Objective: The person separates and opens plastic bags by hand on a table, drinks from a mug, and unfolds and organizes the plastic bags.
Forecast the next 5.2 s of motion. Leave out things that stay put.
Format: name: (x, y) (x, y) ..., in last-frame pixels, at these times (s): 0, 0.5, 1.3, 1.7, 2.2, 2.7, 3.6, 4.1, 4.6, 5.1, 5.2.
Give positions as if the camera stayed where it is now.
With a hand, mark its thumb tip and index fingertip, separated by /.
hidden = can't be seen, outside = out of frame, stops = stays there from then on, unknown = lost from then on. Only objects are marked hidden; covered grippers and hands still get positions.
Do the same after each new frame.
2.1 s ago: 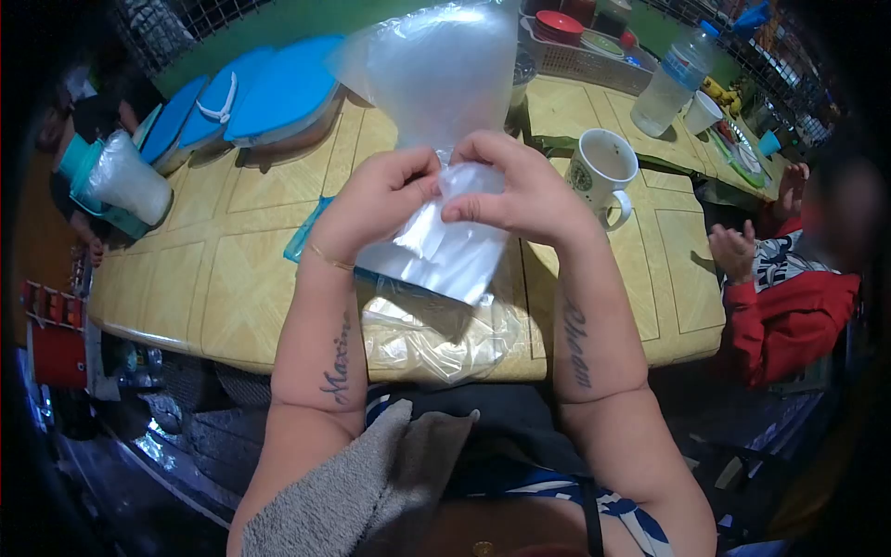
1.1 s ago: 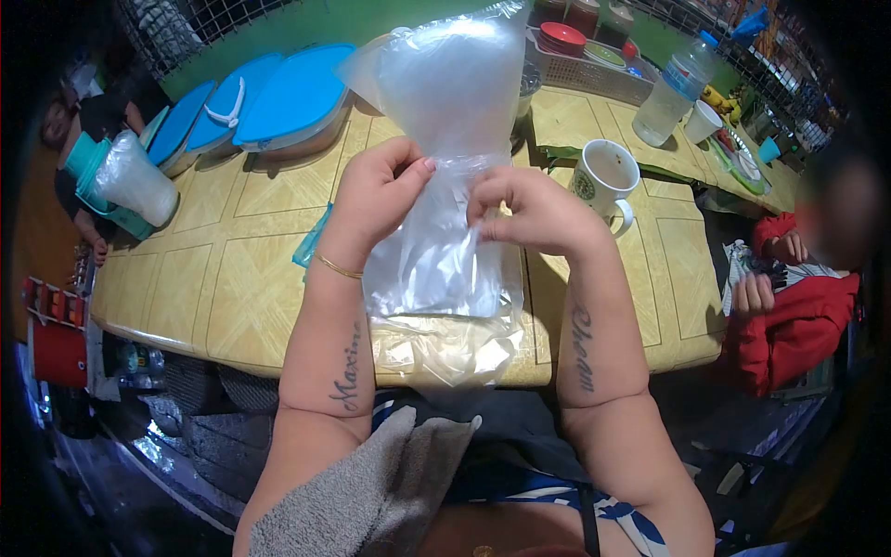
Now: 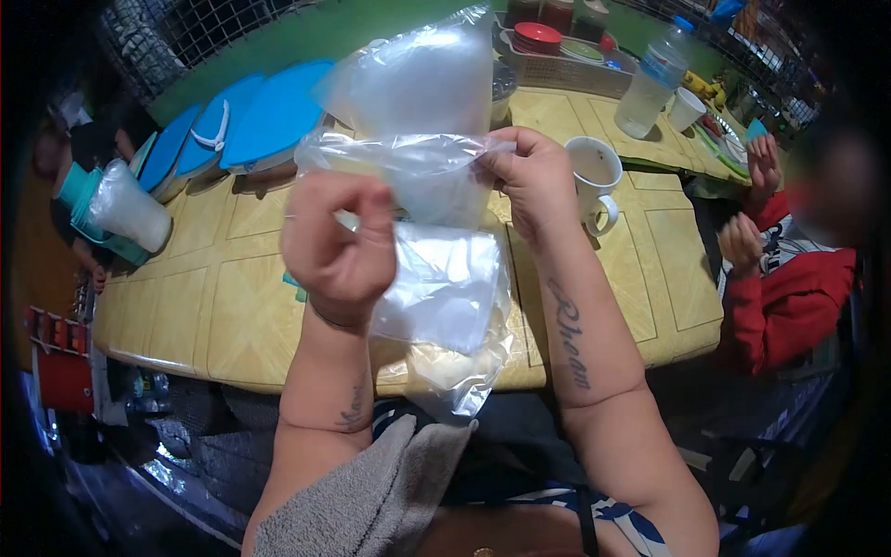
clear plastic bag: (404, 174) (348, 191) (345, 227) (434, 288) (406, 251) (371, 62) (415, 102) (408, 95) (418, 106) stops
left hand: (384, 185)/(372, 185) (456, 192)/(444, 169) (492, 226)/(462, 183) (470, 254)/(467, 254) (305, 150)/(333, 131) (300, 81)/(328, 46) (388, 161)/(390, 146) (428, 156)/(400, 125) (428, 162)/(405, 130) stops
right hand: (480, 152)/(479, 142) (450, 172)/(454, 152) (481, 142)/(488, 142) (495, 183)/(466, 146) (543, 110)/(527, 104) (532, 17)/outside (484, 140)/(482, 129) (446, 140)/(456, 108) (589, 188)/(618, 185) (588, 208)/(597, 204) (589, 205)/(606, 186)

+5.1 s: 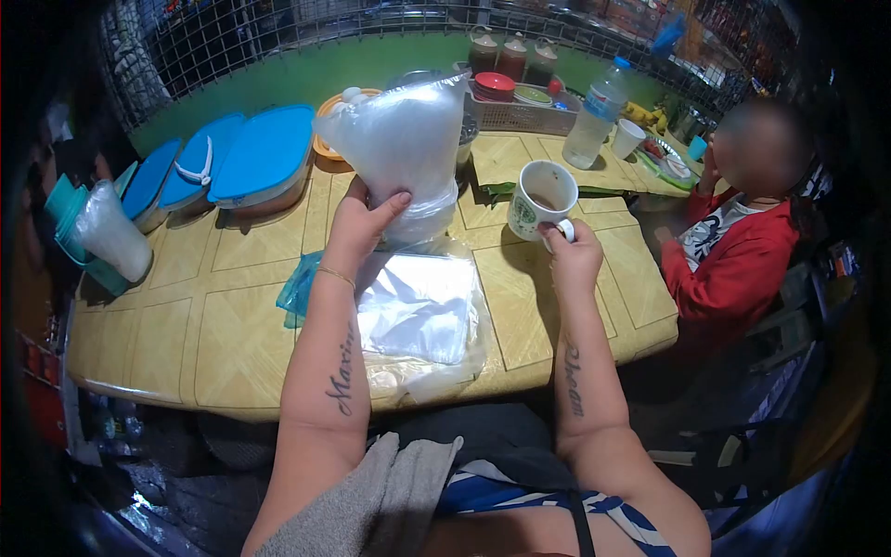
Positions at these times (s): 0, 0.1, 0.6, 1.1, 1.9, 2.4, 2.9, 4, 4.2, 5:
white mug with green logo: (542, 201) (542, 193) (499, 295) (492, 252) (520, 234) (518, 233) (504, 247) (526, 230) (524, 232) (563, 310)
red and white stirrer straw: hidden (543, 204) (503, 315) (497, 279) (514, 260) (502, 248) (493, 256) (473, 206) (466, 205) (312, 148)
left hand: (411, 197)/(386, 173) (411, 196)/(385, 172) (410, 197)/(386, 173) (370, 213)/(349, 161) (516, 282)/(514, 268) (492, 245)/(487, 241) (481, 232)/(480, 229) (437, 202)/(435, 200) (420, 194)/(423, 196) (295, 176)/(304, 177)
right hand: (543, 231)/(550, 227) (544, 226)/(557, 209) (543, 333)/(545, 302) (520, 300)/(526, 287) (537, 275)/(548, 276) (537, 273)/(550, 276) (531, 290)/(540, 286) (545, 271)/(560, 272) (548, 272)/(557, 275) (594, 323)/(630, 304)

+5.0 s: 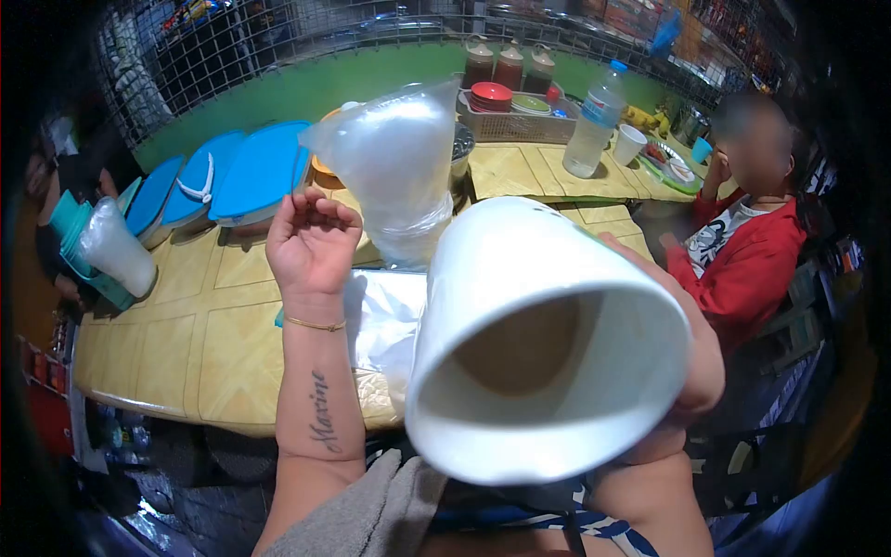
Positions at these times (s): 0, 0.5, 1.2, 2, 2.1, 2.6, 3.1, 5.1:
white mug with green logo: (543, 341) (563, 417) (620, 416) (573, 357) (567, 304) (535, 260) stops
red and white stirrer straw: (302, 170) (276, 175) (287, 179) (284, 180) (284, 179) (287, 178) (290, 179) hidden
left hand: (286, 198)/(295, 199) (272, 207)/(278, 207) (274, 209)/(280, 208) (273, 209)/(281, 208) (272, 209)/(280, 209) (275, 209)/(281, 207) (274, 209)/(281, 208) (278, 203)/(288, 200)
right hand: (581, 351)/(621, 329) (682, 460)/(729, 338) (716, 472)/(760, 351) (614, 378)/(628, 368) (592, 351)/(605, 332) (539, 290)/(551, 271) (561, 288)/(579, 282) unknown

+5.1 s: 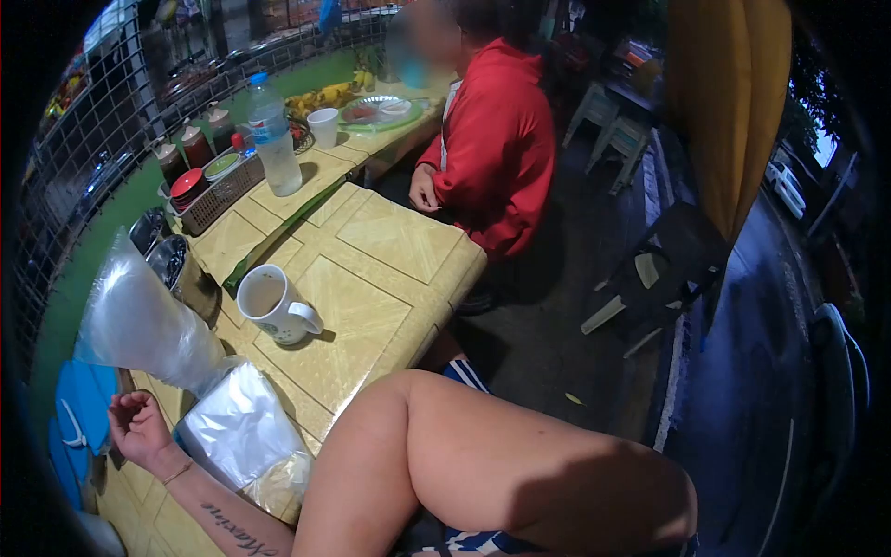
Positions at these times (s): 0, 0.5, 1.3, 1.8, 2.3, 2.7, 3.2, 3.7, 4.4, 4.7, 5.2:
white mug with green logo: (276, 305) (276, 305) (276, 305) (265, 311) (237, 391) (211, 441) (175, 448) (154, 422) (209, 361) (210, 380) (147, 468)
red and white stirrer straw: hidden hidden (105, 380) (103, 383) (105, 381) (105, 379) (105, 380) (105, 380) (98, 388) (153, 392) (109, 442)
left hand: (110, 410)/(112, 403) (108, 412)/(111, 404) (110, 411)/(113, 407) (110, 414)/(112, 409) (110, 412)/(114, 407) (111, 413)/(114, 407) (112, 413)/(115, 410) (112, 413)/(115, 408) (96, 422)/(98, 418) (119, 404)/(119, 400) (138, 391)/(142, 381)

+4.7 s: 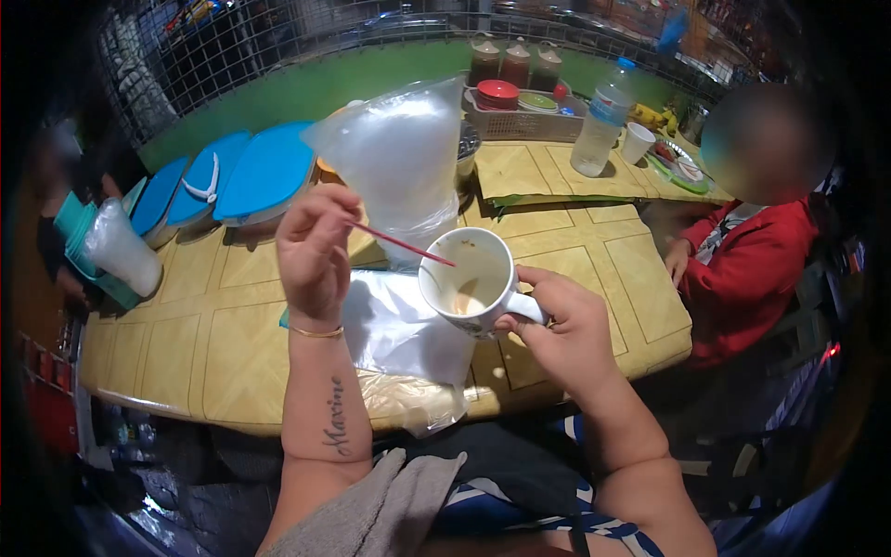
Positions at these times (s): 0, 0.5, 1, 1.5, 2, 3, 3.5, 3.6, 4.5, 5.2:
white mug with green logo: (468, 281) (317, 302) (224, 334) (245, 337) stops
red and white stirrer straw: (398, 242) (308, 249) (191, 329) (225, 331) (235, 322) stops
clear plastic bag: hidden hidden hidden hidden (398, 328) (428, 316) (432, 322) (436, 320) (468, 301) (419, 224)
left hand: (337, 217)/(341, 213) (372, 224)/(379, 218) (409, 226)/(398, 226) (410, 224)/(399, 221) (383, 206)/(379, 203) (422, 243)/(417, 238) (432, 241)/(431, 232) (431, 241)/(430, 234) (456, 263)/(454, 254) (361, 207)/(369, 208)
right hand: (504, 321)/(516, 303) (360, 320)/(367, 295) (235, 330)/(243, 325) (268, 342)/(270, 312) (416, 326)/(413, 303) (452, 250)/(454, 256) (449, 268)/(457, 270) (450, 270)/(455, 272) (465, 268)/(472, 246) (486, 237)/(475, 234)

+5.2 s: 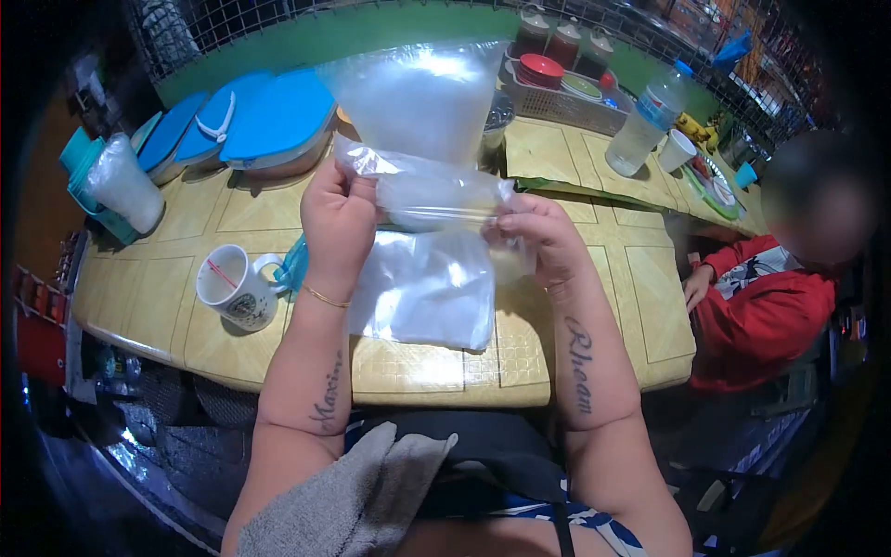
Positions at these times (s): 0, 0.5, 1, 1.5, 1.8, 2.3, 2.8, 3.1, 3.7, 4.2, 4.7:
clear plastic bag: (432, 195) (416, 178) (334, 229) (334, 227) (390, 224) (467, 247) (447, 255) (444, 257) (447, 261) (408, 249) (443, 251)
left hand: (370, 167)/(378, 169) (345, 151)/(352, 159) (341, 195)/(351, 173) (356, 221)/(367, 193) (352, 174)/(351, 160) (488, 252)/(480, 187) (451, 221)/(435, 220) (438, 210)/(438, 217) (442, 211)/(435, 200) (490, 256)/(463, 243) (455, 234)/(439, 232)
right hand: (505, 221)/(493, 215) (505, 210)/(504, 200) (508, 207)/(471, 227) (389, 309)/(387, 306) (473, 222)/(469, 224) (483, 223)/(484, 215) (463, 261)/(474, 251) (474, 257)/(481, 249) (475, 232)/(473, 235) (472, 229)/(481, 229) (482, 221)/(502, 230)

